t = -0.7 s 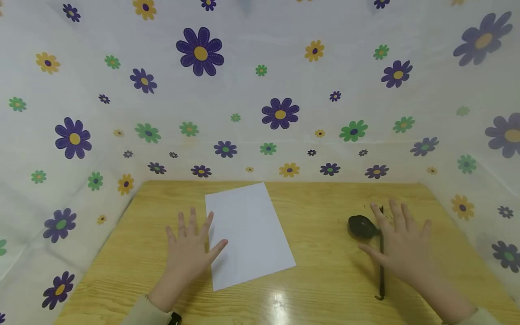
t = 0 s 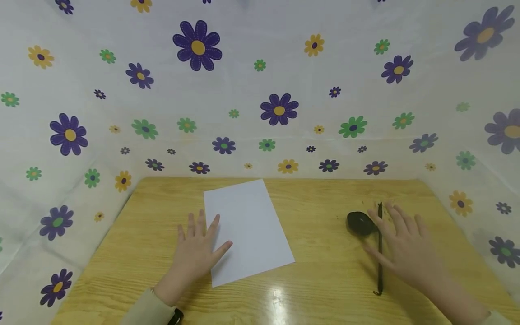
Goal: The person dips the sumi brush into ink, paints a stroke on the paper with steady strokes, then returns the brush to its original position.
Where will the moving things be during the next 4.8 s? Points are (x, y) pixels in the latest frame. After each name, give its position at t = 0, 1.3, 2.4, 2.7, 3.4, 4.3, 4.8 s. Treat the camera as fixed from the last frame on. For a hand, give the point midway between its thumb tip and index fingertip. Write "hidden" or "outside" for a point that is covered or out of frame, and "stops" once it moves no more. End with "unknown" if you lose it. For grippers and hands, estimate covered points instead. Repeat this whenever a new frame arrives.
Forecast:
white sheet of paper: (244, 228) (244, 228) (254, 227) (259, 227) (271, 227) (273, 228) (280, 227)
black sumi brush: (380, 246) (380, 246) (380, 246) (380, 246) (380, 245) (382, 236) (382, 228)
left hand: (227, 226) (235, 237) (244, 238) (248, 238) (259, 238) (262, 238) (268, 237)
right hand: (363, 225) (375, 250) (375, 254) (376, 255) (376, 253) (379, 244) (382, 233)

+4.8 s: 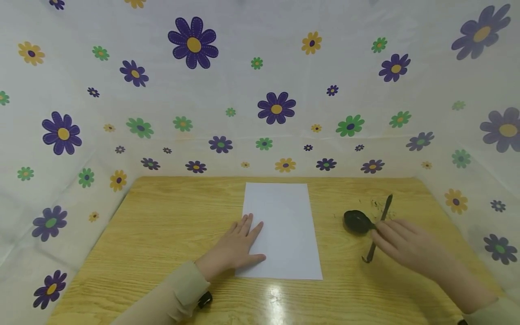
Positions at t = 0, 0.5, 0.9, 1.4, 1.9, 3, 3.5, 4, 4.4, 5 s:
black sumi brush: (379, 227) (385, 216) (395, 208) (413, 203) (420, 203) (410, 208) (412, 205) (419, 206) (422, 206) (427, 206)
right hand: (379, 232) (387, 216) (388, 204) (407, 196) (415, 198) (404, 202) (408, 199) (415, 199) (419, 198) (424, 198)

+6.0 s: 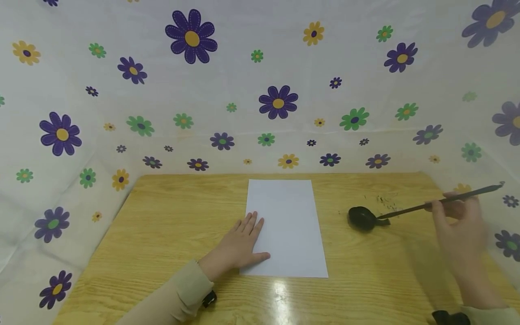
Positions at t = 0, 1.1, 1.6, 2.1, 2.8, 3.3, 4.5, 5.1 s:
black sumi brush: (438, 203) (404, 182) (365, 182) (331, 183) (309, 188) (302, 189) (300, 189) (313, 189)
right hand: (433, 195) (401, 177) (363, 176) (336, 177) (311, 183) (303, 185) (301, 186) (313, 186)

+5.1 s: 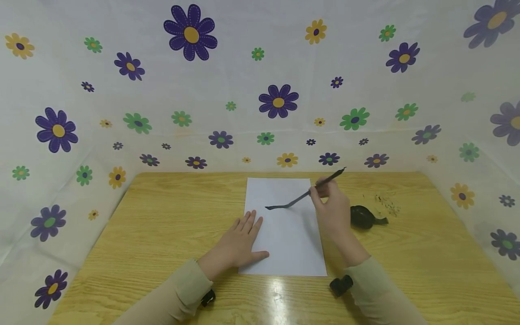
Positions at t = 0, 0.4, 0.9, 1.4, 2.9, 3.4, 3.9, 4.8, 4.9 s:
black sumi brush: (313, 190) (321, 190) (329, 192) (333, 192) (353, 186) (367, 186) (381, 189) (384, 212) (384, 215)
right hand: (313, 186) (322, 187) (330, 188) (333, 189) (349, 182) (362, 182) (374, 184) (383, 211) (384, 213)

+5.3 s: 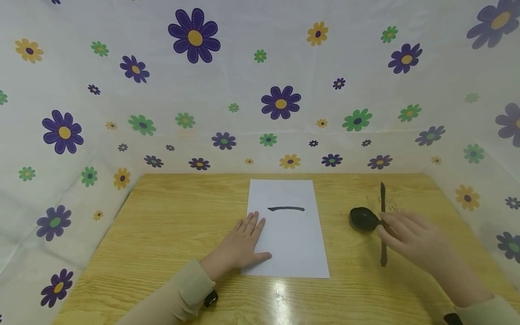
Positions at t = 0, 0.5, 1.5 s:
black sumi brush: (383, 223) (386, 231) (381, 240)
right hand: (385, 224) (387, 235) (380, 247)

